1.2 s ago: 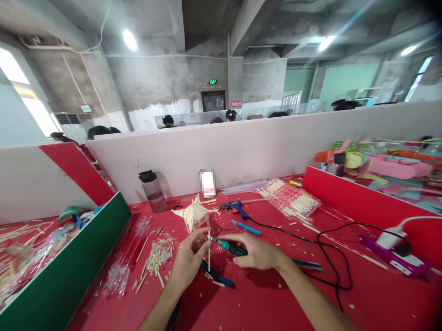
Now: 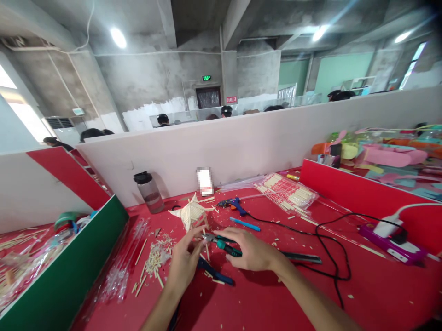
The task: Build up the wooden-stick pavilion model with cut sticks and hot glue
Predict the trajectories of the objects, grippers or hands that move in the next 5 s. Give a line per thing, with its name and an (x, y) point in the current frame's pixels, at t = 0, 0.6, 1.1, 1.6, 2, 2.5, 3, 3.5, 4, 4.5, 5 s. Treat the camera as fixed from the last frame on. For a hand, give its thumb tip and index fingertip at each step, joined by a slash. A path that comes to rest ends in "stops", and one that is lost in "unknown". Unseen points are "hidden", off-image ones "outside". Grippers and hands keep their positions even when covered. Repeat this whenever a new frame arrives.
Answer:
left hand: (206, 240)/(206, 228) (206, 240)/(205, 226) (205, 240)/(206, 227) (202, 244)/(207, 242) (199, 252)/(206, 254) (195, 247)/(198, 249) (197, 240)/(201, 247) (200, 239)/(199, 250) (203, 241)/(202, 249) (204, 241)/(206, 249) (204, 245)/(206, 246)
right hand: (229, 257)/(214, 232) (229, 258)/(214, 232) (221, 255)/(215, 235) (227, 253)/(218, 239) (222, 258)/(225, 237) (214, 254)/(219, 237) (216, 251)/(218, 235) (205, 248)/(203, 240) (205, 242)/(207, 244) (208, 242)/(208, 243) (209, 245)/(209, 246)

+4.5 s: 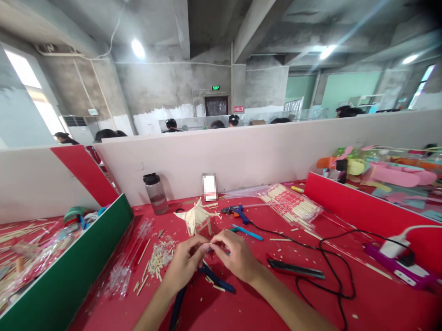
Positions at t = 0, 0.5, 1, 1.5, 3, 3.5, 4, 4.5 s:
blue hot glue gun: (237, 211) (237, 211) (237, 210) hidden (228, 227) stops
left hand: (208, 245)/(209, 253) (208, 248)/(210, 249) (188, 234)/(188, 235) (186, 231)/(186, 233) (191, 236)/(194, 236) stops
right hand: (212, 246)/(212, 247) (214, 248)/(213, 250) (238, 214)/(239, 213) unknown

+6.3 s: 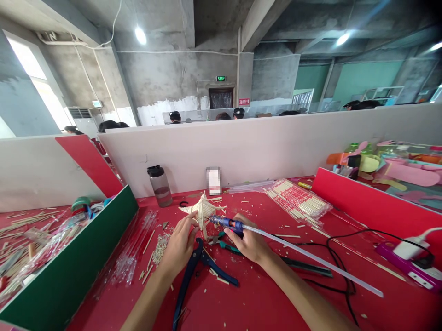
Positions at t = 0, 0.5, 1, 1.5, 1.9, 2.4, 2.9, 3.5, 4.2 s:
blue hot glue gun: (232, 225) (232, 225) (232, 224) (235, 224) (235, 223) (236, 224) (239, 214) (257, 202) (248, 200)
right hand: (228, 228)/(234, 231) (228, 228)/(234, 233) (227, 228)/(235, 232) (230, 228)/(235, 231) (231, 227)/(234, 228) (231, 229)/(234, 234) (235, 223)/(241, 234) (262, 225)/(256, 219) (251, 210)/(254, 208)

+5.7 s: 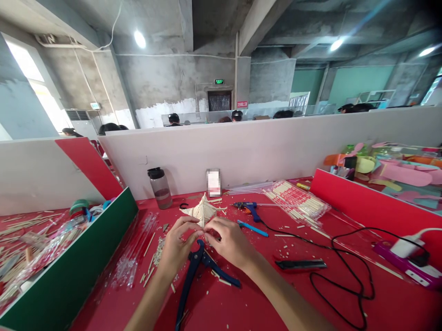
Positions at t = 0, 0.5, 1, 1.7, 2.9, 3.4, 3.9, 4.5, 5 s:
short cut stick piece: (204, 229) (204, 229) (209, 220) (207, 219) hidden hidden hidden hidden hidden
left hand: (201, 230)/(202, 232) (202, 229)/(203, 230) (197, 232)/(203, 215) stops
right hand: (205, 234)/(203, 235) (208, 231)/(204, 232) (212, 222)/(209, 223) (209, 221)/(208, 224) (217, 227)/(209, 222) (214, 230)/(205, 222) (220, 222)/(216, 219) (210, 222)/(208, 219) (209, 220)/(208, 221)

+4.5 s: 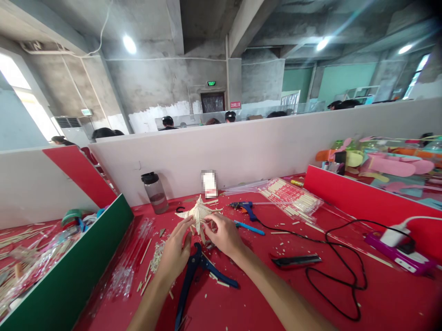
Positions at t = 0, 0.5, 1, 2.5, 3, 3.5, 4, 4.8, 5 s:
right hand: (206, 225)/(204, 222) (204, 223)/(204, 223) (205, 223)/(204, 223) (210, 226)/(213, 223) (210, 225)/(209, 233) (200, 224)/(203, 230) (202, 227)/(205, 231) stops

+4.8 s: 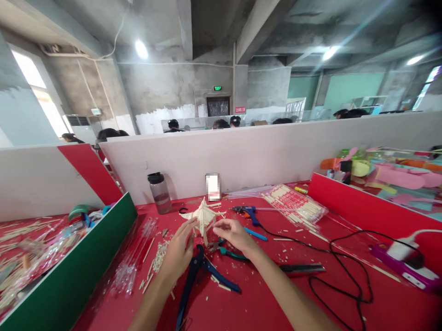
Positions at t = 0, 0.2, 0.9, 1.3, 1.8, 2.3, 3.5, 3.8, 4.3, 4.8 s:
left hand: (193, 235)/(201, 223) (193, 235)/(200, 223) (192, 234)/(200, 223) (193, 235)/(201, 223) (193, 234)/(200, 223) (195, 238)/(202, 231) (215, 247)/(220, 247) (215, 248)/(220, 247) (217, 249)/(221, 250) (218, 251)/(218, 257)
right hand: (213, 230)/(213, 230) (207, 230)/(210, 231) (207, 227)/(208, 231) (213, 232)/(210, 231) (212, 233)/(209, 233) (217, 242)/(217, 247) (222, 249)/(224, 253) (223, 243)/(223, 253) (221, 247)/(221, 251) (222, 251)/(222, 254)

